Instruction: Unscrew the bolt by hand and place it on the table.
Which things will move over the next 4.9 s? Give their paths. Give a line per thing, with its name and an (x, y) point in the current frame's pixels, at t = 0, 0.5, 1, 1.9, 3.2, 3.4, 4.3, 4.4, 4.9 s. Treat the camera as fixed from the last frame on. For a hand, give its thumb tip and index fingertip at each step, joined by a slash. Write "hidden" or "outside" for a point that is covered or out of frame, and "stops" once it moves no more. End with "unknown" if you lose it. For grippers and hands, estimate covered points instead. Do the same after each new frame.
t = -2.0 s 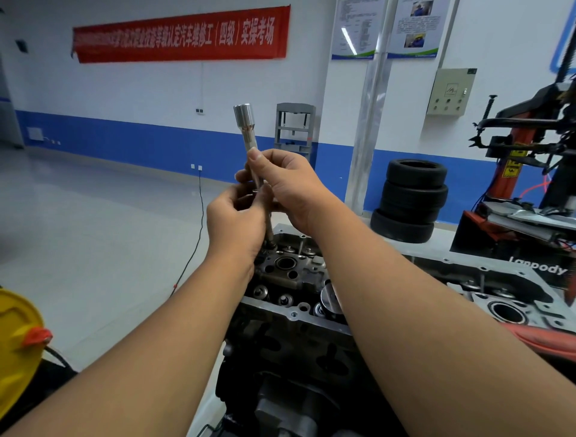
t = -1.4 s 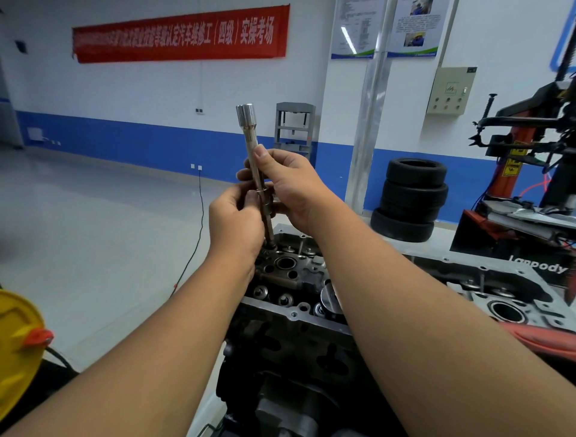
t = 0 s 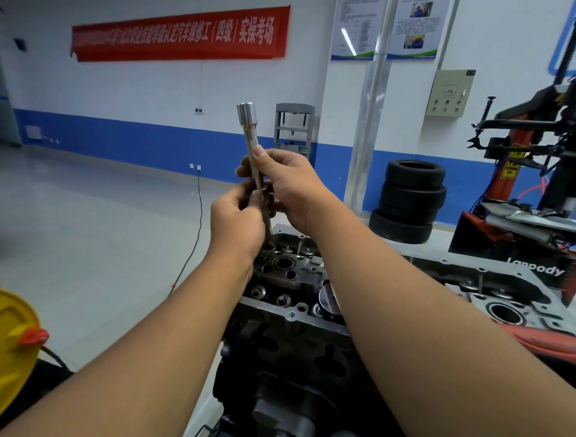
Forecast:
left hand: (258, 189)/(272, 180) (257, 191)/(271, 180) (268, 191)/(264, 180) (266, 188)/(265, 183) (251, 188)/(269, 183) (270, 185)/(265, 184) (269, 183)/(265, 184) (256, 184)/(273, 180) (255, 189)/(273, 181)
right hand: (253, 151)/(245, 169) (253, 148)/(244, 166) (245, 152)/(248, 168) (242, 157)/(248, 170) (248, 154)/(244, 171) (244, 155)/(248, 170) (243, 158)/(247, 172) (246, 154)/(245, 173) (248, 153)/(246, 172)

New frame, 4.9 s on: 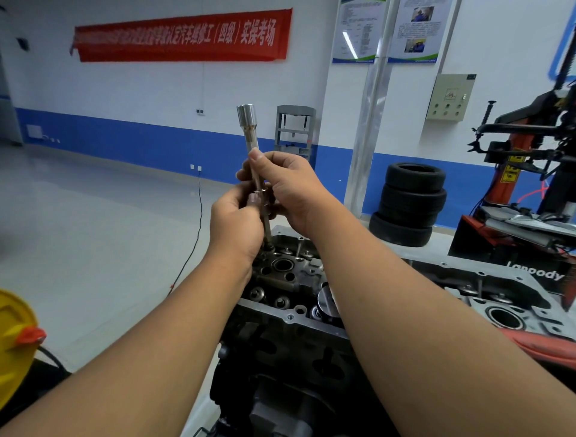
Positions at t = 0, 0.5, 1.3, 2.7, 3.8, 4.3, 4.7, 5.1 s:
left hand: (255, 190)/(273, 182) (258, 191)/(268, 184) (255, 185)/(275, 182) (253, 188)/(270, 183) (261, 189)/(262, 183) (253, 188)/(265, 187) (253, 182)/(271, 189) (267, 182)/(268, 186)

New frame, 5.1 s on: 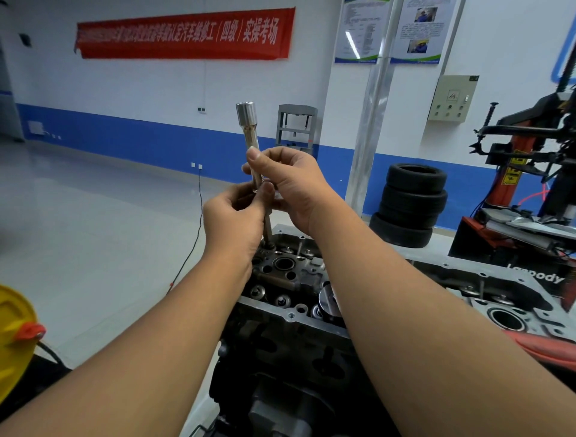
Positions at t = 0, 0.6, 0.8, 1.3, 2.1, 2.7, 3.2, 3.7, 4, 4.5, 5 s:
left hand: (269, 180)/(271, 184) (254, 184)/(278, 184) (276, 188)/(267, 189) (272, 182)/(275, 186) (273, 183)/(267, 184) (255, 186)/(277, 188) (256, 187)/(269, 186) (268, 187)/(265, 190) (256, 184)/(270, 186) (259, 189)/(265, 185) (269, 191)/(263, 189)
right hand: (247, 155)/(255, 170) (246, 158)/(249, 172) (241, 167)/(247, 175) (244, 163)/(253, 171) (244, 160)/(249, 171) (248, 157)/(250, 171) (244, 159)/(246, 175) (243, 163)/(247, 173) (244, 163)/(251, 170) (250, 155)/(247, 171) (248, 153)/(250, 165)

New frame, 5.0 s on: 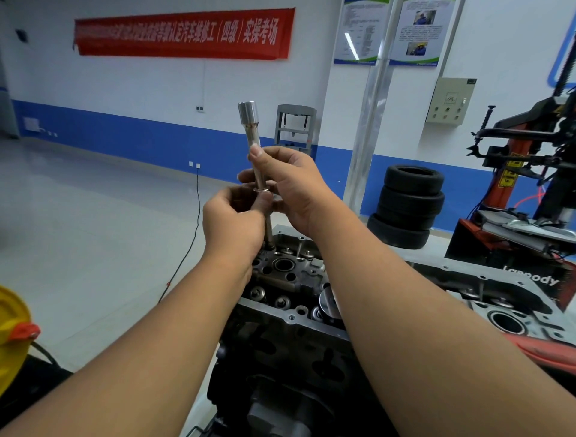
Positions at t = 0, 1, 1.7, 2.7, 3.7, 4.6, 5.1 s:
chrome socket extension bar: (254, 142) (253, 142) (256, 142) (263, 142) (255, 148) (256, 145) (269, 84)
long spline bit socket: (268, 221) (271, 221) (269, 221) (269, 220) (263, 200) (263, 197) (277, 174)
left hand: (269, 191)/(263, 190) (270, 185)/(276, 184) (280, 191)/(266, 183) (260, 183)/(277, 187) (270, 193)/(261, 186) (276, 188)/(274, 192) (257, 235)/(274, 240)
right hand: (248, 153)/(250, 165) (248, 152)/(251, 171) (247, 150)/(251, 167) (245, 162)/(260, 171) (274, 178)/(276, 190) (249, 162)/(250, 171) (269, 93)/(258, 116)

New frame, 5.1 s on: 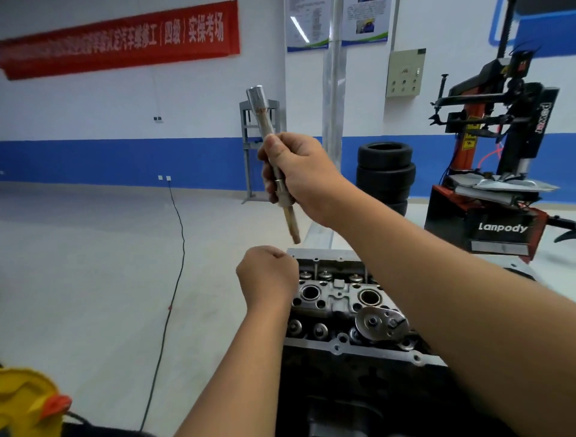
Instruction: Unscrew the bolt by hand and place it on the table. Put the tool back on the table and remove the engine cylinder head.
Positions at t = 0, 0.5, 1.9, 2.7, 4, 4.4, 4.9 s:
chrome socket extension bar: (267, 132) (401, 118) hidden hidden (433, 321) outside hidden
long spline bit socket: (290, 214) (428, 218) hidden hidden outside outside hidden
red-handled ratchet wrench: (396, 325) (396, 325) hidden hidden (416, 330) outside hidden
left hand: (275, 267)/(292, 269) (319, 200)/(304, 215) unknown
right hand: (269, 140)/(262, 163) (405, 109)/(390, 140) unknown

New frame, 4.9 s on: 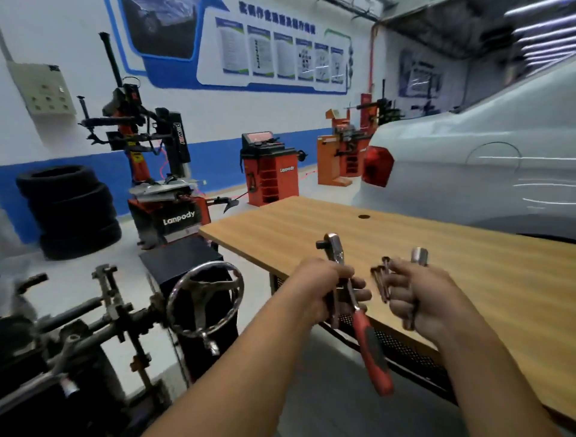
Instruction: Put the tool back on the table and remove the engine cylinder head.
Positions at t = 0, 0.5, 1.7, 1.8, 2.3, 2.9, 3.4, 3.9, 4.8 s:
chrome socket extension bar: (415, 287) (512, 325) (481, 314) hidden hidden hidden hidden hidden hidden
long spline bit socket: (335, 309) (456, 319) (450, 302) hidden hidden hidden hidden hidden hidden
red-handled ratchet wrench: (356, 311) (471, 321) (460, 312) (460, 312) hidden hidden hidden hidden hidden
aluminium engine cylinder head: outside outside outside outside outside outside outside (148, 213) (315, 229)
left hand: (350, 272)/(353, 279) (483, 299)/(467, 298) (420, 294)/(425, 291) (401, 288)/(407, 279) outside outside outside (29, 239)/(4, 243) (253, 238)/(256, 237)
right hand: (392, 262)/(388, 270) (509, 307)/(508, 304) (511, 299)/(506, 296) (440, 280)/(439, 274) (37, 296)/(38, 289) (50, 288)/(45, 301) (75, 260)/(68, 260) (239, 175)/(244, 171) (351, 203)/(361, 210)

